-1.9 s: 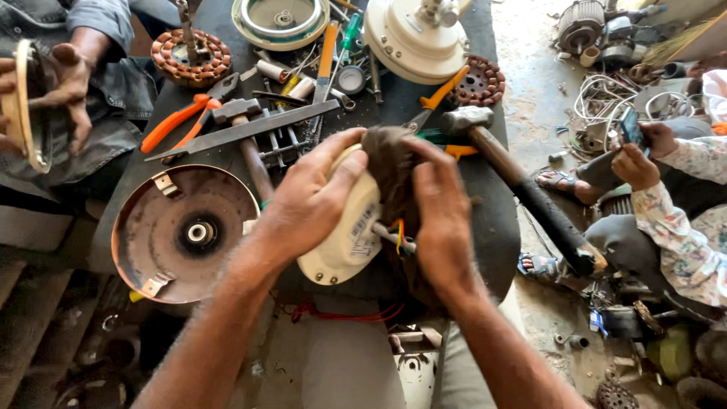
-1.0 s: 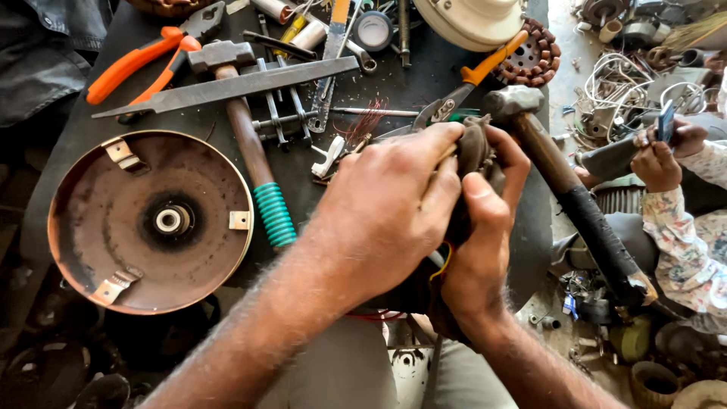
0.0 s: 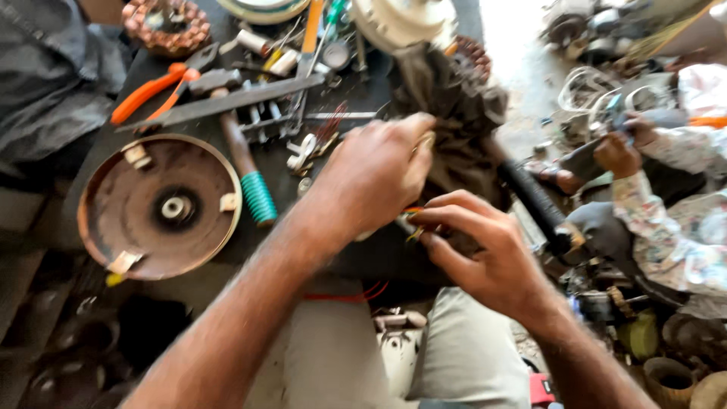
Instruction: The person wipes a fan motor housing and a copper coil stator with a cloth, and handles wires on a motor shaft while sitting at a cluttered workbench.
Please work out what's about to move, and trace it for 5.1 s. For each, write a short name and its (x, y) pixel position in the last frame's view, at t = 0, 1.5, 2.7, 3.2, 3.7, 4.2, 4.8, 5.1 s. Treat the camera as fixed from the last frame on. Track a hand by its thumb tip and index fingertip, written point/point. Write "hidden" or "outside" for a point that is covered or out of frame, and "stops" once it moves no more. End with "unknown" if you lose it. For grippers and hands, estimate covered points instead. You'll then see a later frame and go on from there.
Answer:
cream fan motor housing with shaft and wires: (392, 193) hidden (376, 189) (380, 197) (384, 195) (381, 197) (383, 193) (385, 191)
cream fan cover with grey inside: hidden (293, 139) (679, 360) hidden hidden hidden hidden hidden
left hand: (427, 146)/(426, 125) (422, 167)/(421, 154) (423, 138)/(431, 123) (440, 144)/(441, 128) (440, 150)/(445, 135) (444, 151)/(449, 140) stops
right hand: (427, 240)/(414, 215) (421, 208)/(390, 151) (668, 369)/(661, 347) (445, 235)/(439, 231) (423, 208)/(416, 200) (419, 214)/(426, 195) (416, 215)/(418, 196) (424, 208)/(419, 210)

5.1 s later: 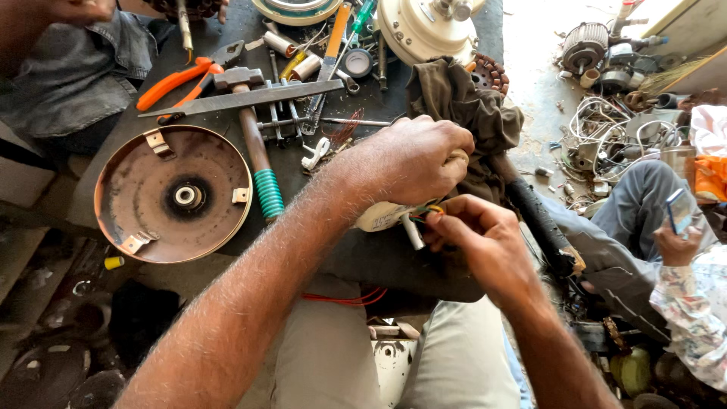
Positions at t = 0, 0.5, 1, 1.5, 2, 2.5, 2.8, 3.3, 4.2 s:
cream fan motor housing with shaft and wires: (398, 199) (421, 197) (438, 202) (447, 207) (444, 196) (438, 213) (432, 215) (399, 214) (382, 214)
left hand: (456, 164)/(463, 159) (475, 156)/(441, 144) (447, 157)/(427, 170) (503, 159)/(454, 178) (520, 159)/(469, 162) (504, 173)/(451, 191) (501, 190)/(451, 181) (357, 244)/(346, 213) (388, 218)/(377, 177)
right hand: (434, 221)/(428, 221) (425, 249)/(416, 251) (430, 249)/(435, 239) (431, 243)/(438, 227) (436, 228)/(438, 214) (459, 239)/(493, 182) (453, 217)/(451, 201) (456, 192)/(420, 188) (391, 213)/(393, 195)

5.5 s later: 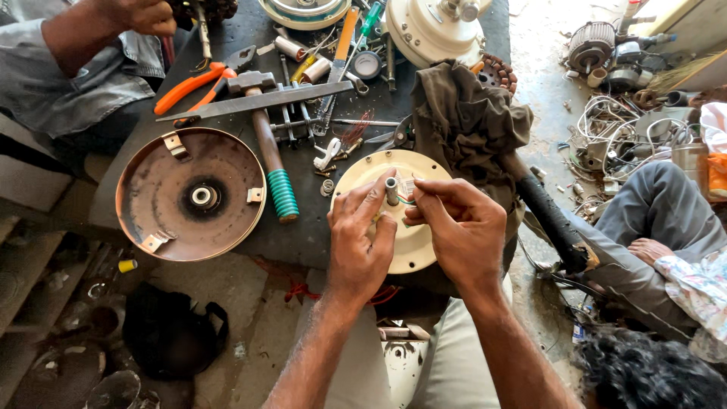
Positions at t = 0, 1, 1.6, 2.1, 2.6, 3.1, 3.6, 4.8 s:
left hand: (387, 215)/(391, 171) (382, 213)/(390, 170) (383, 215)/(389, 172) (398, 217)/(388, 172) (403, 219)/(389, 176) (407, 216)/(386, 176) (409, 218)/(392, 180) (420, 225)/(406, 207)
right hand: (420, 193)/(418, 184) (409, 204)/(418, 178) (411, 195)/(420, 170) (401, 203)/(405, 182) (398, 204)/(400, 178) (413, 204)/(417, 191) (417, 209)/(414, 199) (433, 209)/(423, 211)

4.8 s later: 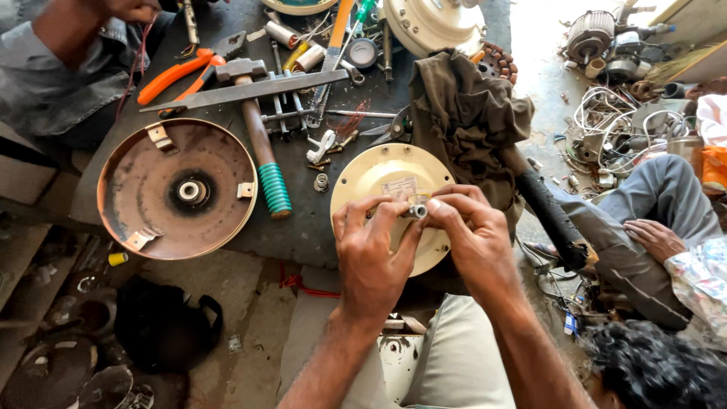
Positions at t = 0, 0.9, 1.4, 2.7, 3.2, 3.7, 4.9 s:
left hand: (422, 222)/(408, 203) (424, 222)/(415, 204) (426, 218)/(419, 198) (414, 230)/(409, 195) (413, 225)/(396, 186) (414, 227)/(399, 189) (419, 230)/(415, 197)
right hand: (435, 205)/(425, 207) (445, 205)/(426, 203) (441, 208)/(424, 211) (425, 228)/(421, 222) (433, 224)/(431, 213) (417, 223)/(411, 221) (422, 225)/(417, 225)

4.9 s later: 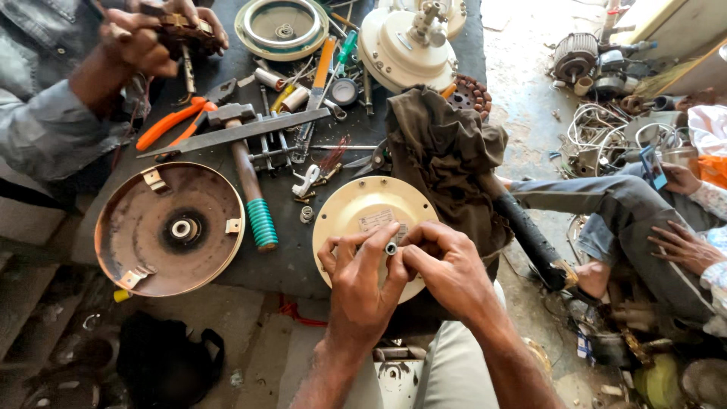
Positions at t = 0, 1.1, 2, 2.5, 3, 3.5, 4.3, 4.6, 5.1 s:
left hand: (400, 257)/(393, 226) (390, 259)/(394, 231) (391, 261)/(395, 230) (389, 262)/(393, 230) (393, 256)/(386, 227) (394, 256)/(388, 241) (380, 245)/(386, 231) (391, 241)/(391, 228) (382, 236)/(382, 230)
right hand: (405, 251)/(401, 251) (399, 254)/(397, 249) (396, 254)/(395, 241) (397, 255)/(396, 244) (397, 256)/(395, 241) (394, 262)/(394, 247) (389, 259)/(389, 243) (387, 255)/(387, 238) (383, 255)/(385, 232)

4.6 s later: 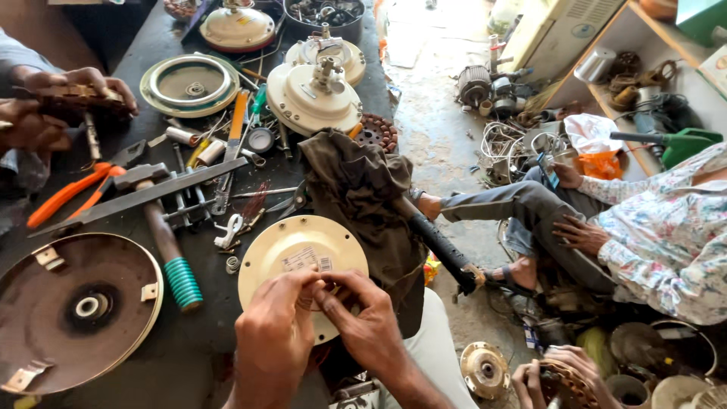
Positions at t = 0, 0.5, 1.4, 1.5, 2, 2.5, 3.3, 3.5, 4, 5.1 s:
left hand: (314, 281)/(312, 269) (309, 278)/(307, 271) (316, 302)/(299, 277) (317, 303)/(301, 278) (318, 305)/(302, 276) (319, 305)/(303, 276) (323, 301)/(304, 277) (321, 297)/(304, 278) (318, 296)/(303, 276) (322, 282)/(305, 281)
right hand: (318, 295)/(317, 278) (315, 295)/(314, 272) (329, 288)/(329, 278) (330, 290)/(328, 280) (327, 287)/(326, 278) (327, 288)/(328, 277) (332, 282)/(332, 272) (332, 282)/(331, 282) (324, 285)/(318, 280) (347, 269)/(341, 269)

